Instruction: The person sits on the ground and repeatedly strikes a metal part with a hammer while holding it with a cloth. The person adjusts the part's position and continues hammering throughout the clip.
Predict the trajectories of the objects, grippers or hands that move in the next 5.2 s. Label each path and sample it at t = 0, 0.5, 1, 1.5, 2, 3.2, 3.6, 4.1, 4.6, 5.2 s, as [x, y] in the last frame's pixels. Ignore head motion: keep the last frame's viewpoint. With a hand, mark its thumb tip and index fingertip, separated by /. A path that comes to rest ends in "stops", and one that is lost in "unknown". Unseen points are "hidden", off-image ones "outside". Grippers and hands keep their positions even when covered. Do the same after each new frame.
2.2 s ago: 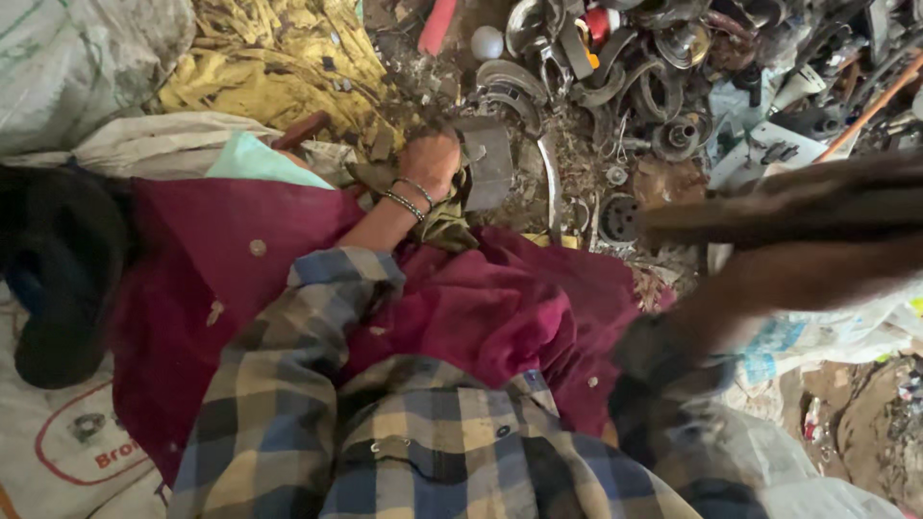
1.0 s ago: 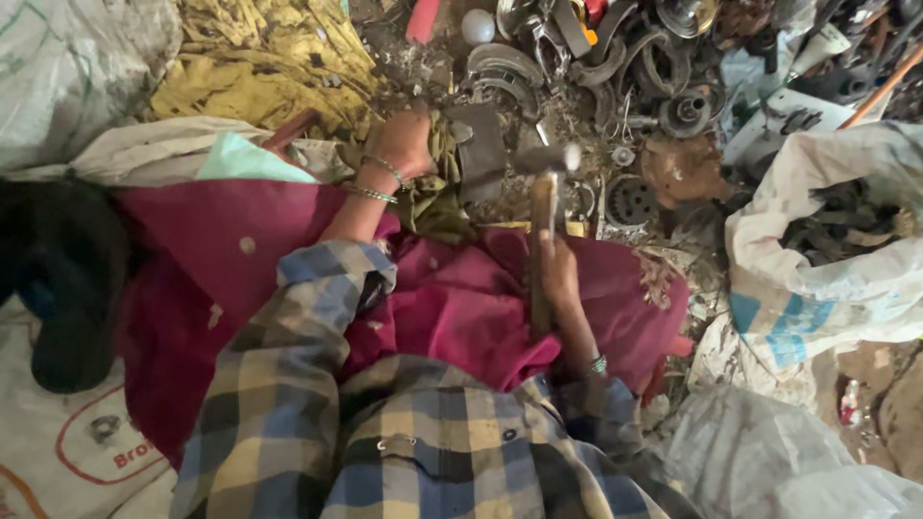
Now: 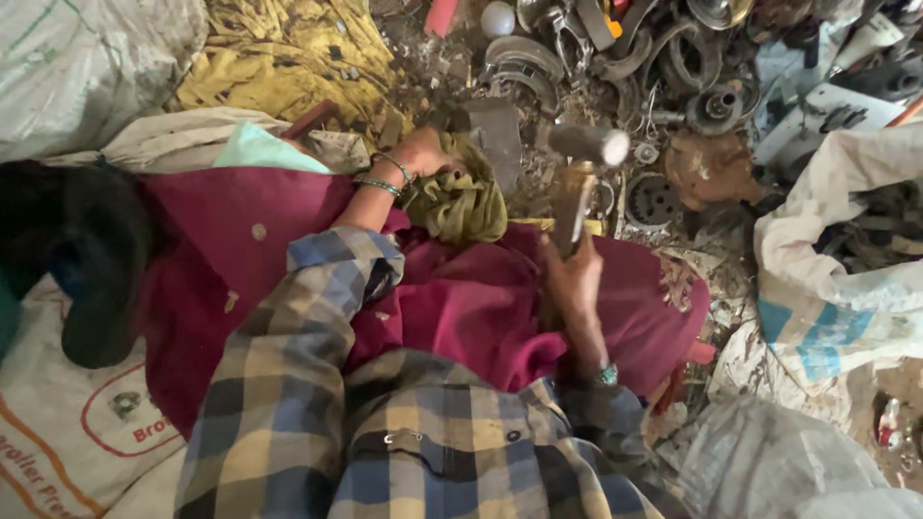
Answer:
wooden-handled hammer: [571, 209] [524, 186] [764, 170] [753, 137] [610, 157] [545, 234] [543, 234] [713, 164] [580, 183] [529, 181]
left hand: [460, 167]/[431, 159] [458, 165]/[436, 157] [465, 172]/[442, 162] [465, 172]/[446, 163] [467, 167]/[445, 156] [435, 143]/[438, 116] [441, 138]/[441, 127] [445, 146]/[441, 133] [444, 147]/[443, 144] [442, 151]/[438, 134]
right hand: [545, 236]/[564, 228] [530, 219]/[567, 192] [632, 218]/[666, 198] [656, 204]/[663, 185] [595, 195]/[613, 195] [541, 234]/[550, 238] [531, 246]/[537, 233] [634, 209]/[657, 196] [566, 217]/[570, 224] [520, 201]/[544, 190]

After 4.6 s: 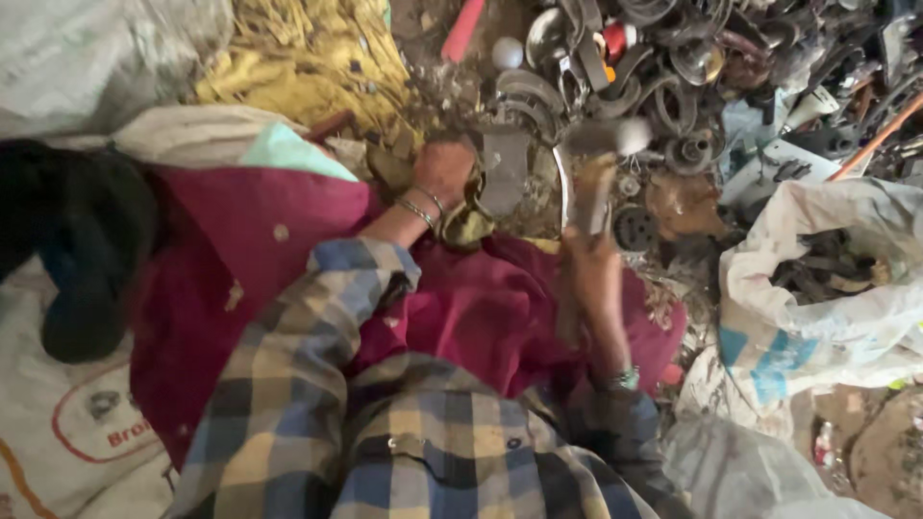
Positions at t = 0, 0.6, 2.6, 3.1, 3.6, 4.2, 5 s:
wooden-handled hammer: [588, 209] [541, 203] [552, 211] [798, 204] [854, 232] [652, 183] [834, 232]
right hand: [575, 239]/[576, 246] [534, 222]/[554, 213] [555, 238]/[559, 240] [627, 211]/[656, 206] [821, 225]/[850, 222] [628, 223]/[626, 225] [779, 233]/[806, 230]

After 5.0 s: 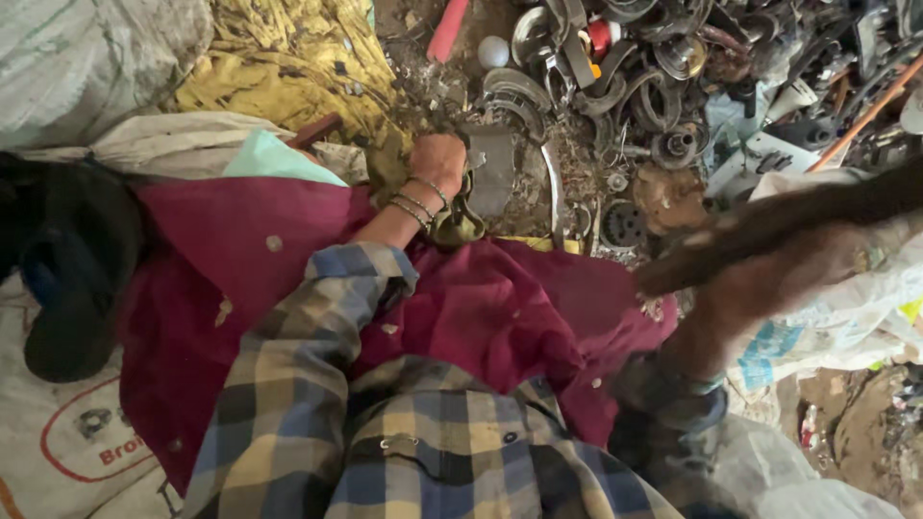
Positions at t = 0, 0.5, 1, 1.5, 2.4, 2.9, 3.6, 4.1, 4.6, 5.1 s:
wooden-handled hammer: [822, 213] [597, 213] [580, 225] [568, 263] [515, 223] [515, 223] [515, 223] [515, 223] [551, 276] [541, 278]
olive cloth wrapped around a metal part: [456, 205] [456, 212] [453, 215] [444, 199] [424, 128] [461, 115] [460, 143] [455, 159] stops
thick grey metal ring block: [490, 170] [490, 170] [490, 170] [490, 170] [496, 149] [540, 172] [524, 148] [515, 157] stops
left hand: [449, 160]/[449, 160] [451, 155]/[447, 157] [448, 155]/[446, 159] [434, 147]/[432, 149] [383, 65]/[379, 27] [433, 89]/[441, 37] [442, 109]/[454, 72] [445, 144]/[450, 134] [453, 162]/[451, 119] [447, 159]/[460, 115]
right hand: [769, 216]/[795, 212] [596, 232]/[591, 244] [570, 237]/[577, 238] [579, 254]/[564, 279] [486, 155]/[523, 121] [539, 171]/[579, 167] [498, 143]/[539, 125] [516, 179]/[547, 148] [555, 264]/[562, 257] [546, 258]/[555, 259]

